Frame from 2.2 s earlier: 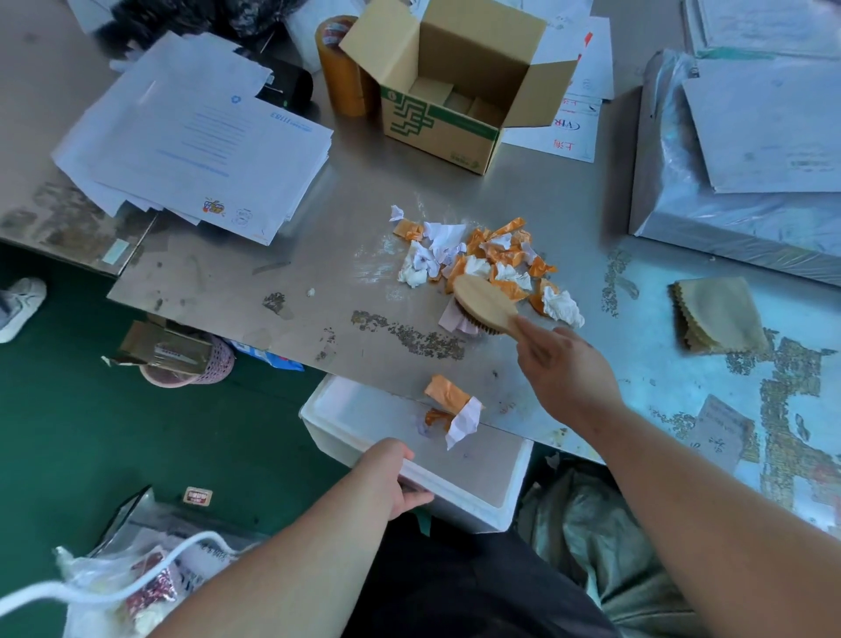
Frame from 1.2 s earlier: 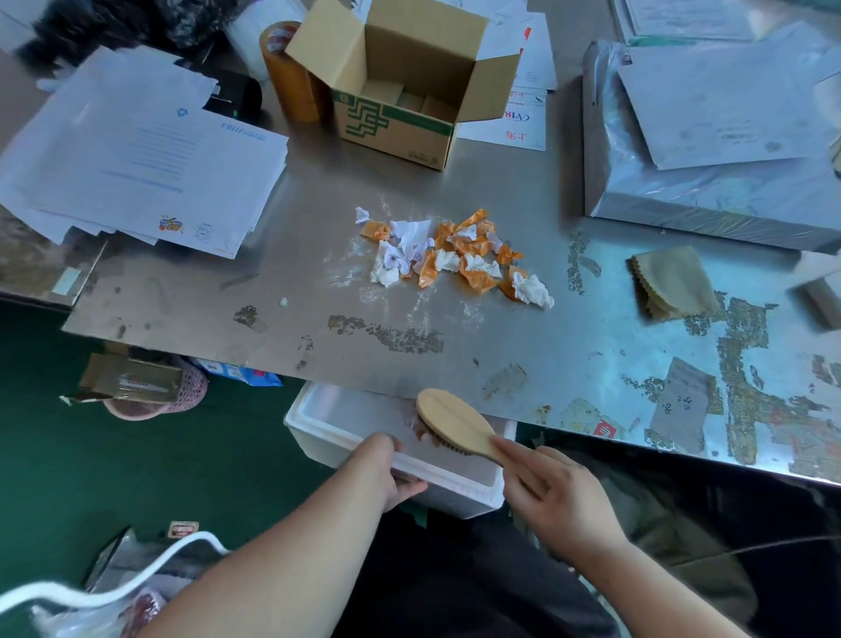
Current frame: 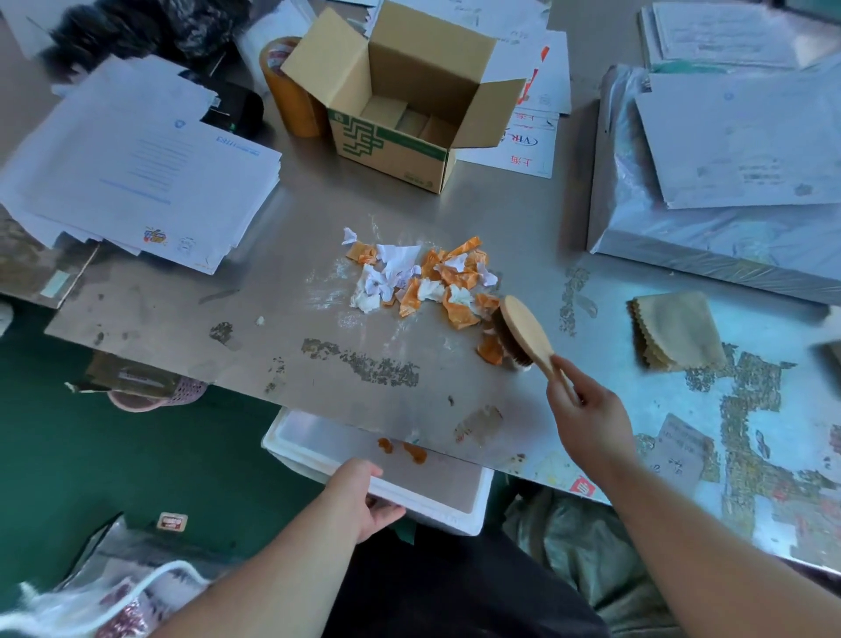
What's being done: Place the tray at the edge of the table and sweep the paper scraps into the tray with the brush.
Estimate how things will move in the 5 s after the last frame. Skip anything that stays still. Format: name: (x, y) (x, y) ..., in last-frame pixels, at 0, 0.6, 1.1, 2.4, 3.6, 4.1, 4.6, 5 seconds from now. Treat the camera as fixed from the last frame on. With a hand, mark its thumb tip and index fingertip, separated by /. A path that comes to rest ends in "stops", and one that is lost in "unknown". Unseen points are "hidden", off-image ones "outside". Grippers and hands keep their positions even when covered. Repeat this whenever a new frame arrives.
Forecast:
wooden hand brush: (527, 335) (456, 419) (422, 455) (500, 322) (440, 440) (439, 458) (536, 320) (471, 387)
white foam tray: (378, 467) (378, 471) (366, 479) (376, 474) stops
right hand: (558, 381)/(551, 356) (497, 460)/(485, 440) (465, 497)/(453, 470) (530, 367)/(526, 345) (484, 497)/(471, 459) (491, 524)/(474, 481) (554, 368)/(551, 346) (531, 437)/(502, 401)

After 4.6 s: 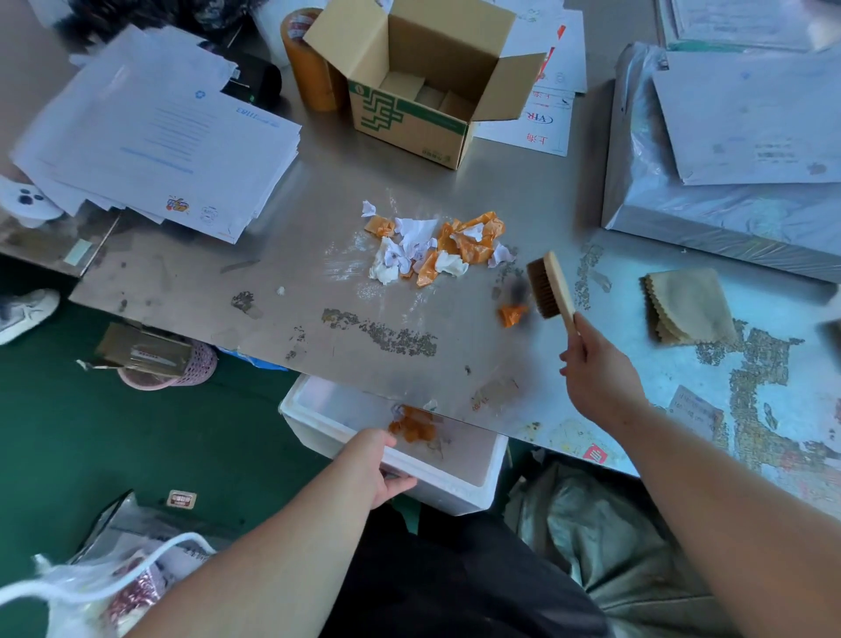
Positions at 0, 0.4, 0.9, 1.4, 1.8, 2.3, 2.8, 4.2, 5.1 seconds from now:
wooden hand brush: (555, 289) (489, 356) (458, 358) (439, 244) (386, 258) (396, 333) (387, 416) (453, 241) (420, 378)
white foam tray: (394, 442) (395, 440) (394, 439) (391, 436) (382, 434) (368, 435) (359, 435) (364, 437) (365, 433)
orange and white paper scraps: (435, 246) (435, 246) (435, 246) (435, 246) (431, 242) (424, 252) (429, 252) (431, 247) (457, 240)
left hand: (406, 447)/(400, 456) (407, 447)/(402, 456) (403, 446)/(398, 454) (393, 444)/(391, 449) (381, 441)/(382, 446) (365, 443)/(365, 448) (365, 444)/(364, 447) (359, 447)/(359, 452) (371, 440)/(369, 446)
right hand: (572, 336)/(568, 315) (548, 403)/(519, 369) (517, 389)/(495, 365) (490, 276)/(471, 251) (442, 274)/(418, 253) (460, 359)/(432, 331) (456, 440)/(424, 410) (494, 286)/(484, 257) (483, 420)/(455, 383)

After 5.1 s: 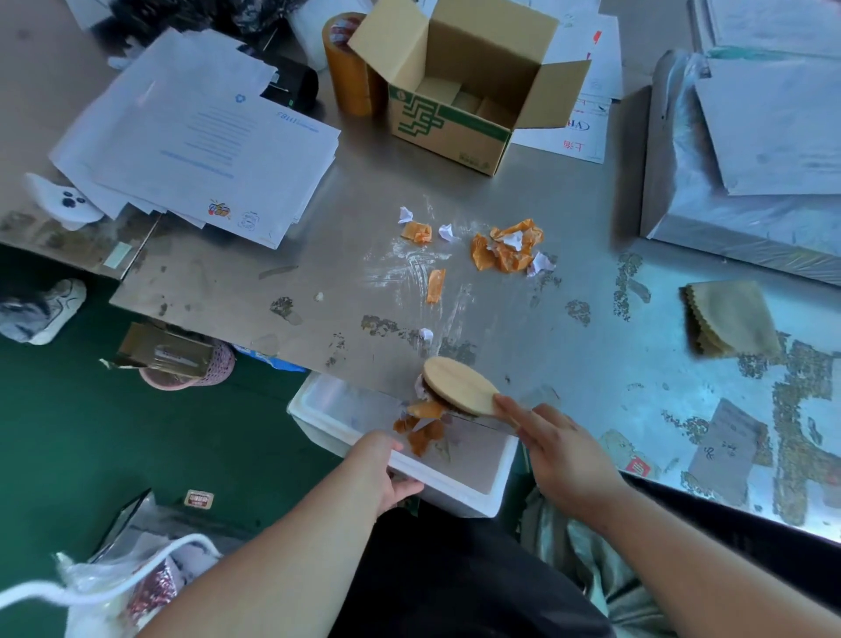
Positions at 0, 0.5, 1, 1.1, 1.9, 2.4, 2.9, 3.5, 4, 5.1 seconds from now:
wooden hand brush: (463, 388) (460, 446) (459, 301) (452, 302) (441, 271) (438, 187) (413, 289) (415, 393) (468, 253) (483, 322)
left hand: (410, 449)/(406, 456) (403, 450)/(402, 458) (399, 462)/(398, 465) (400, 461)/(399, 465) (399, 447)/(399, 454) (399, 445)/(399, 450) (397, 444)/(399, 448) (397, 442)/(399, 448) (401, 440)/(401, 445) (407, 436)/(405, 444)
right hand: (528, 432)/(499, 394) (524, 496)/(499, 456) (507, 346)/(493, 317) (502, 337)/(486, 312) (491, 303)/(475, 281) (489, 215)/(465, 188) (475, 300)/(446, 284) (483, 404)/(452, 380) (521, 291)/(503, 264) (542, 359)/(521, 331)

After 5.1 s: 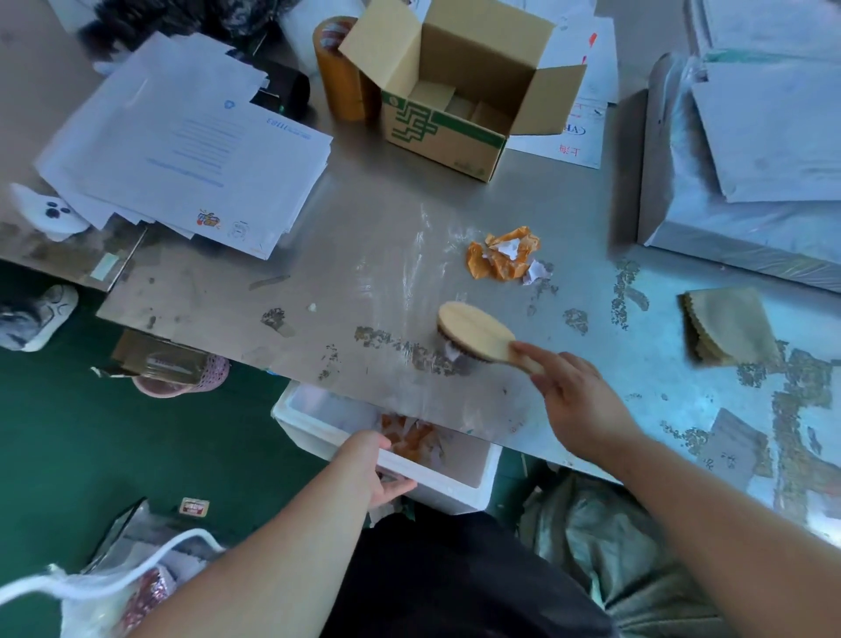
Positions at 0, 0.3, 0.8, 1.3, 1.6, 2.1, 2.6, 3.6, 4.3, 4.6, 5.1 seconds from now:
wooden hand brush: (478, 334) (517, 243) (481, 278) (425, 363) (416, 405) (419, 416) (497, 306) (432, 339) (397, 437) (409, 427) (418, 331)
orange and white paper scraps: (506, 257) (498, 261) (471, 299) (416, 394) (403, 434) (403, 448) (406, 441) (410, 435) (394, 459) (393, 449) (388, 437)
left hand: (402, 449)/(400, 457) (403, 448)/(402, 457) (403, 447)/(402, 458) (401, 447)/(400, 459) (396, 452)/(393, 461) (393, 453)/(391, 463) (393, 456)/(392, 462) (397, 447)/(399, 454) (388, 444)/(395, 458) (390, 458)/(389, 462) (381, 465)/(380, 470)
right hand: (539, 371)/(517, 343) (566, 286)/(549, 258) (534, 306)/(512, 285) (494, 395)/(462, 364) (483, 440)/(454, 405) (488, 462)/(460, 421) (544, 359)/(531, 324) (491, 375)/(467, 343) (488, 481)/(442, 435) (498, 475)/(452, 425) (471, 368)/(454, 341)

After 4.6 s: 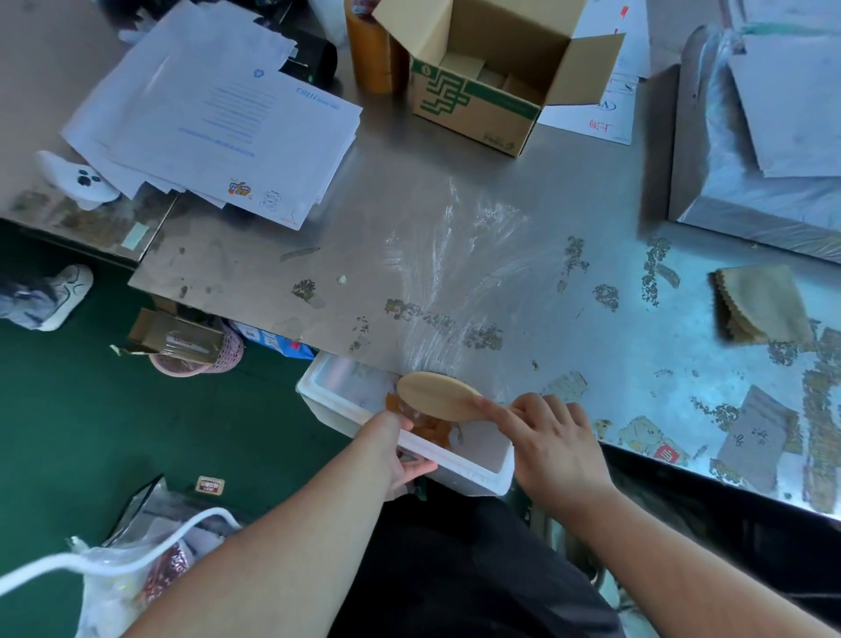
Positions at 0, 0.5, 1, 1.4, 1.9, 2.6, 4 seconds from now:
wooden hand brush: (442, 397) (452, 302) (359, 242) (377, 314) (448, 332) (463, 352) (476, 250)
orange and white paper scraps: (420, 422) (414, 410) (392, 405) (394, 403) (399, 409) (407, 415) (426, 402)
left hand: (421, 429)/(418, 434) (411, 436)/(410, 442) (387, 436)/(387, 442) (387, 438)/(386, 438) (393, 438)/(391, 443) (407, 443)/(404, 449) (422, 425)/(423, 429)
right hand: (531, 445)/(487, 395) (507, 339)/(489, 312) (417, 248)/(393, 229) (446, 316)/(413, 305) (515, 366)/(483, 348) (506, 397)/(497, 366) (520, 278)/(520, 282)

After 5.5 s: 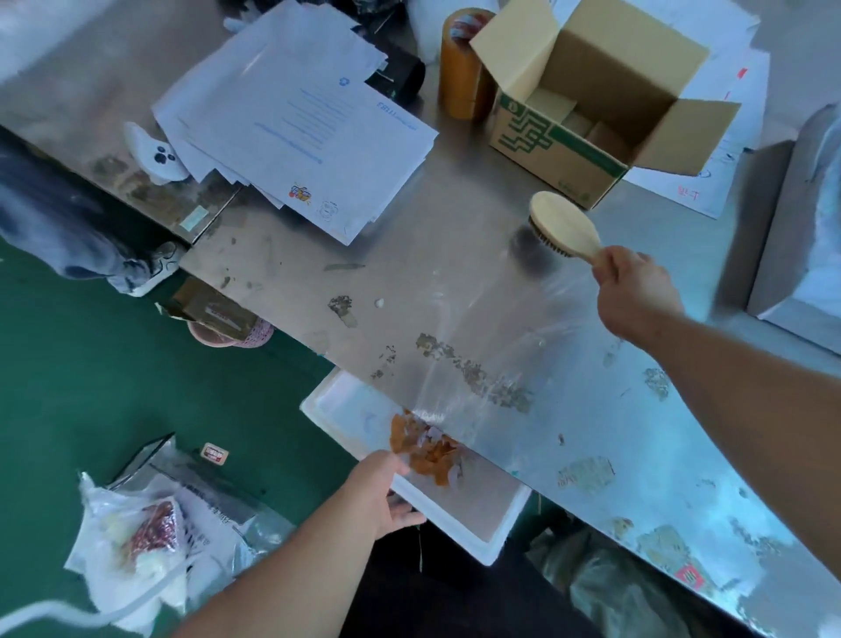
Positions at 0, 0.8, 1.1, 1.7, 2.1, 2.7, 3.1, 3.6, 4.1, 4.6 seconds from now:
wooden hand brush: (566, 228) (470, 295) (449, 371) (471, 405) (658, 318) (471, 397) (429, 451) (442, 463) (455, 463) (427, 444)
white foam tray: (415, 462) (416, 460) (415, 463) (411, 465) (411, 463) (405, 463) (396, 465) stops
orange and white paper scraps: (424, 447) (427, 446) (424, 450) (423, 457) (427, 456) (426, 454) (416, 478) (409, 468) (407, 461) (403, 466)
left hand: (412, 479)/(410, 480) (413, 478)/(412, 480) (412, 482)/(412, 483) (412, 482)/(412, 488) (412, 484)/(413, 485) (416, 482)/(413, 489) (413, 480)/(411, 488) (401, 489)/(397, 491) stops
right hand: (604, 266)/(601, 271) (515, 328)/(516, 335) (500, 408)/(495, 407) (524, 456)/(521, 432) (674, 376)/(669, 379) (506, 455)/(502, 451) (470, 504)/(469, 481) (487, 513)/(487, 493) (499, 509)/(499, 485) (462, 492)/(460, 504)

